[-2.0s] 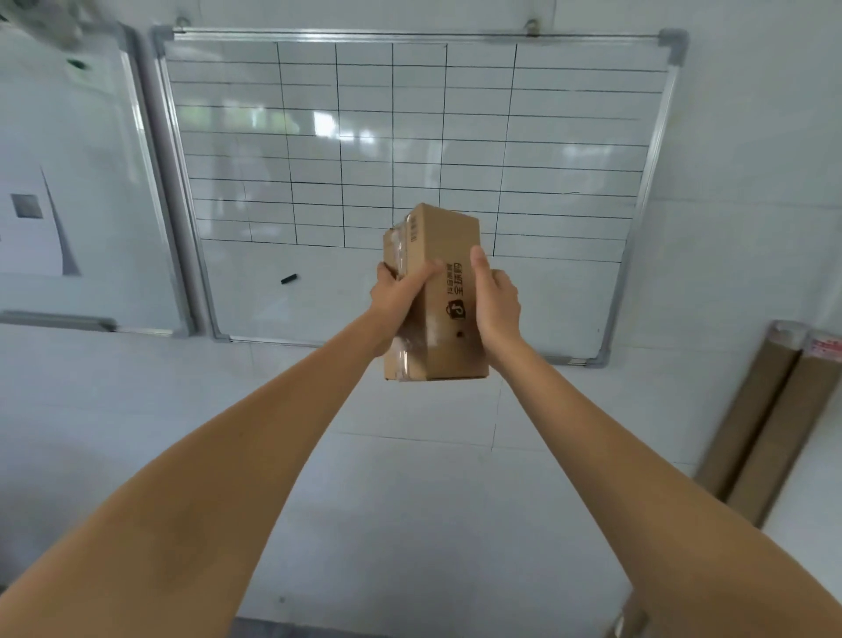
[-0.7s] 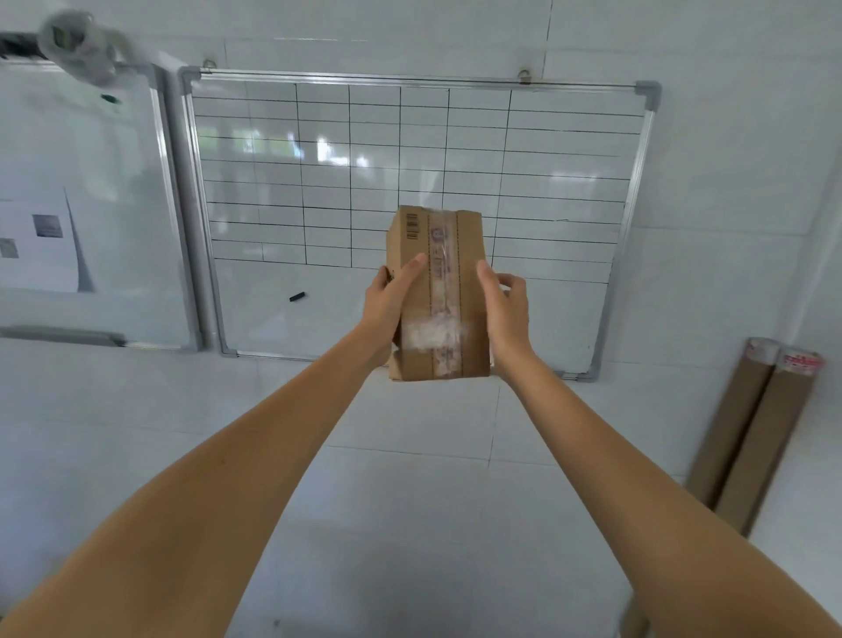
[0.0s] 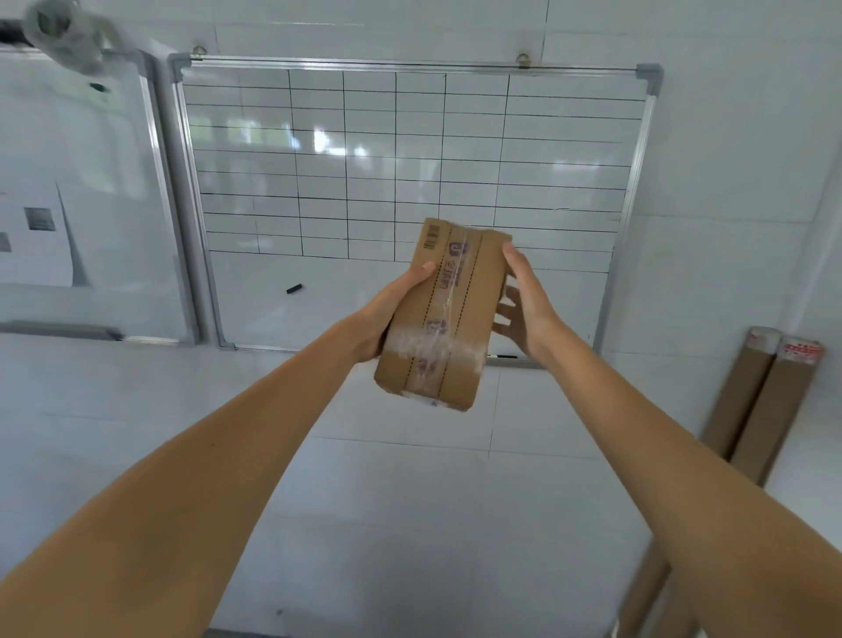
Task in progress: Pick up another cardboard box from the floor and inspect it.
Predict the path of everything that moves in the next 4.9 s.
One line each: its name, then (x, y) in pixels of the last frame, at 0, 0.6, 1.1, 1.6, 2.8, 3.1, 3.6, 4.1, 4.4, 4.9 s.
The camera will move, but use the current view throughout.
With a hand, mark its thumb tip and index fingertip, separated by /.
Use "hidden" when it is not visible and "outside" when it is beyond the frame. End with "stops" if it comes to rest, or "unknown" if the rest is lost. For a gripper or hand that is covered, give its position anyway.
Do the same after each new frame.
small cardboard box with green note: (443, 314) (454, 314) (446, 324) (451, 301) (467, 349) (487, 318) (471, 342) (469, 342) (451, 329) (442, 326)
left hand: (435, 268)/(454, 292) (400, 303)/(401, 328) (393, 304)/(391, 332) (398, 320)/(419, 348) (448, 310)/(458, 308) (425, 324)/(415, 335) (426, 329)/(424, 345) (424, 325)/(421, 342) (426, 300)/(364, 336) (427, 300)/(397, 303)
right hand: (502, 245)/(480, 262) (516, 266)/(512, 287) (498, 270)/(495, 296) (504, 263)/(469, 287) (496, 289)/(495, 311) (536, 288)/(535, 305) (526, 303)/(516, 320) (519, 318)/(515, 330) (498, 312)/(495, 325) (480, 328)/(481, 340)

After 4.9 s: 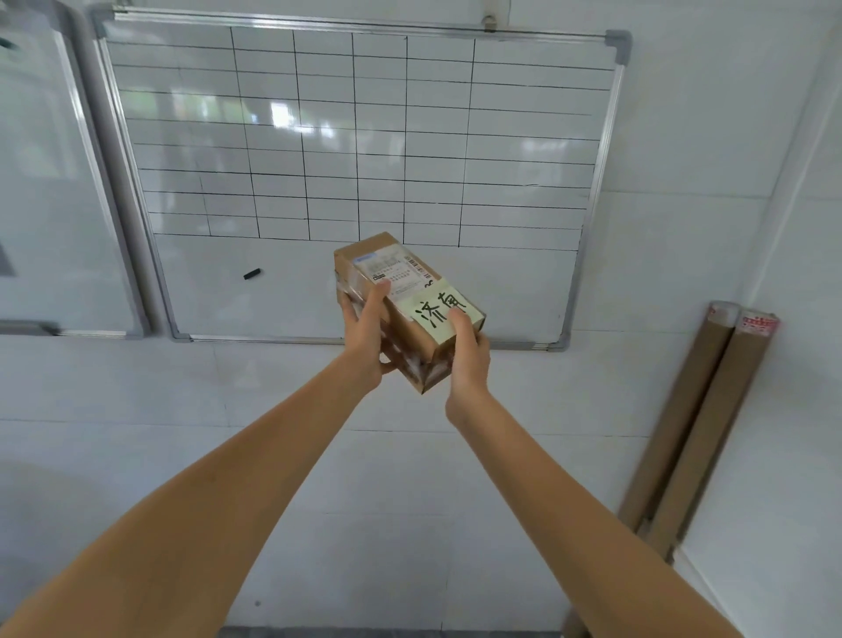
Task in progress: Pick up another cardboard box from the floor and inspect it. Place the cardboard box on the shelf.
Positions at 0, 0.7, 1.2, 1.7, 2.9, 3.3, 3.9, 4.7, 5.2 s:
small cardboard box with green note: (409, 309) (448, 292) (443, 292) (421, 281) (227, 335) (108, 441) outside hidden hidden
left hand: (391, 283)/(361, 286) (423, 259)/(425, 253) (397, 249)/(440, 257) (380, 242)/(421, 250) (176, 304)/(196, 304) (17, 429)/(1, 414) unknown
right hand: (448, 311)/(450, 323) (473, 248)/(438, 259) (478, 251)/(431, 257) (450, 245)/(411, 252) (251, 293)/(211, 309) (135, 382)/(76, 420) outside unknown

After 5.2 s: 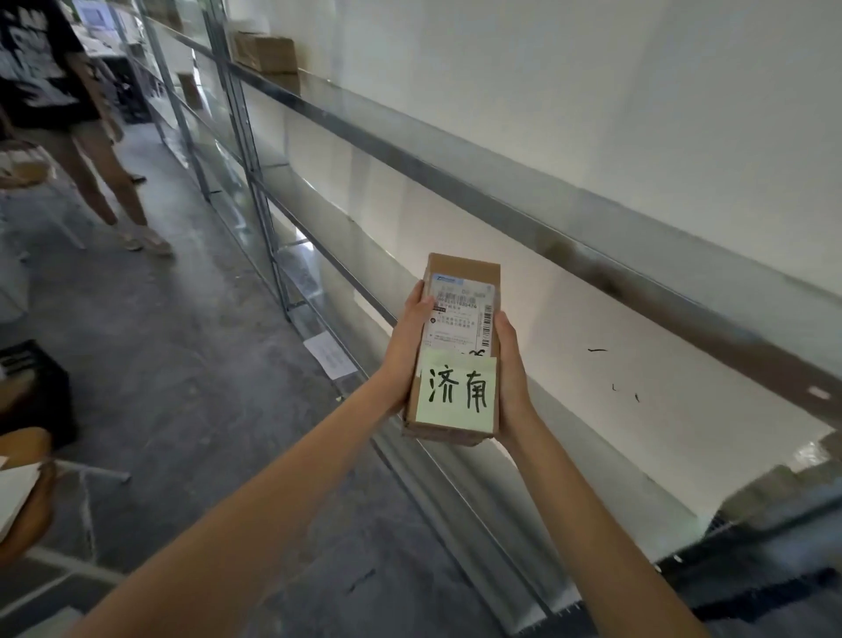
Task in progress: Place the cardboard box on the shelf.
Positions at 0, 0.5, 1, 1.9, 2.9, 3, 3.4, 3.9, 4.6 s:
small cardboard box with green note: (455, 349) (374, 304) (298, 255) (269, 189) (170, 179) (168, 177) (179, 160) (197, 147) (226, 144)
left hand: (434, 300)/(448, 295) (350, 267)/(363, 266) (275, 222)/(289, 217) (249, 163)/(255, 164) (151, 157)/(158, 158) (150, 154)/(156, 157) (163, 140)/(168, 143) (186, 125)/(192, 133) (227, 130)/(238, 134)
right hand: (490, 312)/(452, 315) (396, 271)/(367, 280) (316, 224)/(293, 233) (282, 166)/(261, 173) (177, 153)/(160, 163) (176, 153)/(160, 163) (185, 137)/(174, 148) (206, 128)/(195, 138) (232, 123)/(236, 143)

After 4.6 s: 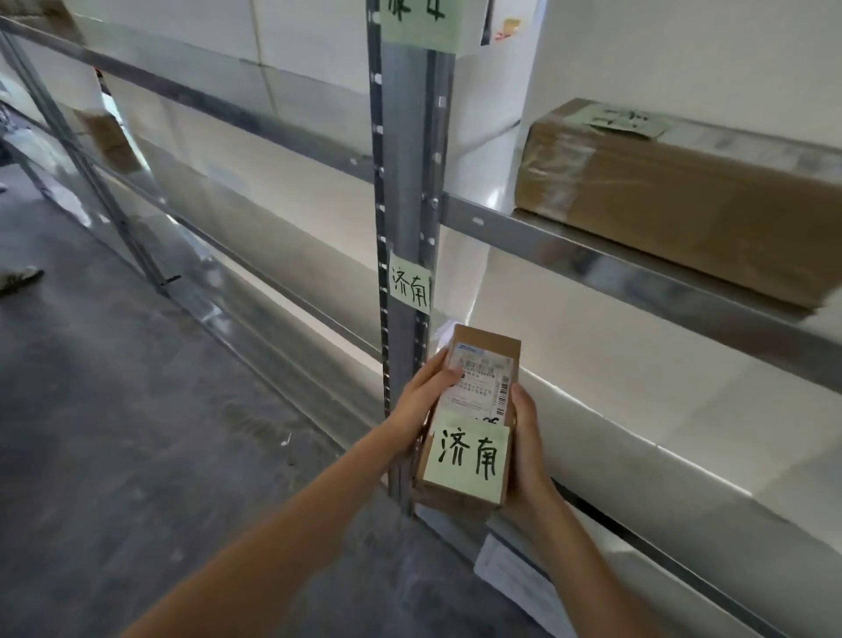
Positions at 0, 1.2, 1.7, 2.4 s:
small cardboard box with green note: (468, 418) (524, 391) (520, 401) (520, 398)
left hand: (458, 373)/(463, 361) (475, 346)/(480, 359) (477, 365)/(476, 371) (473, 363)/(472, 360)
right hand: (506, 378)/(475, 395) (574, 412)/(572, 430) (561, 419)/(572, 436) (566, 417)/(605, 435)

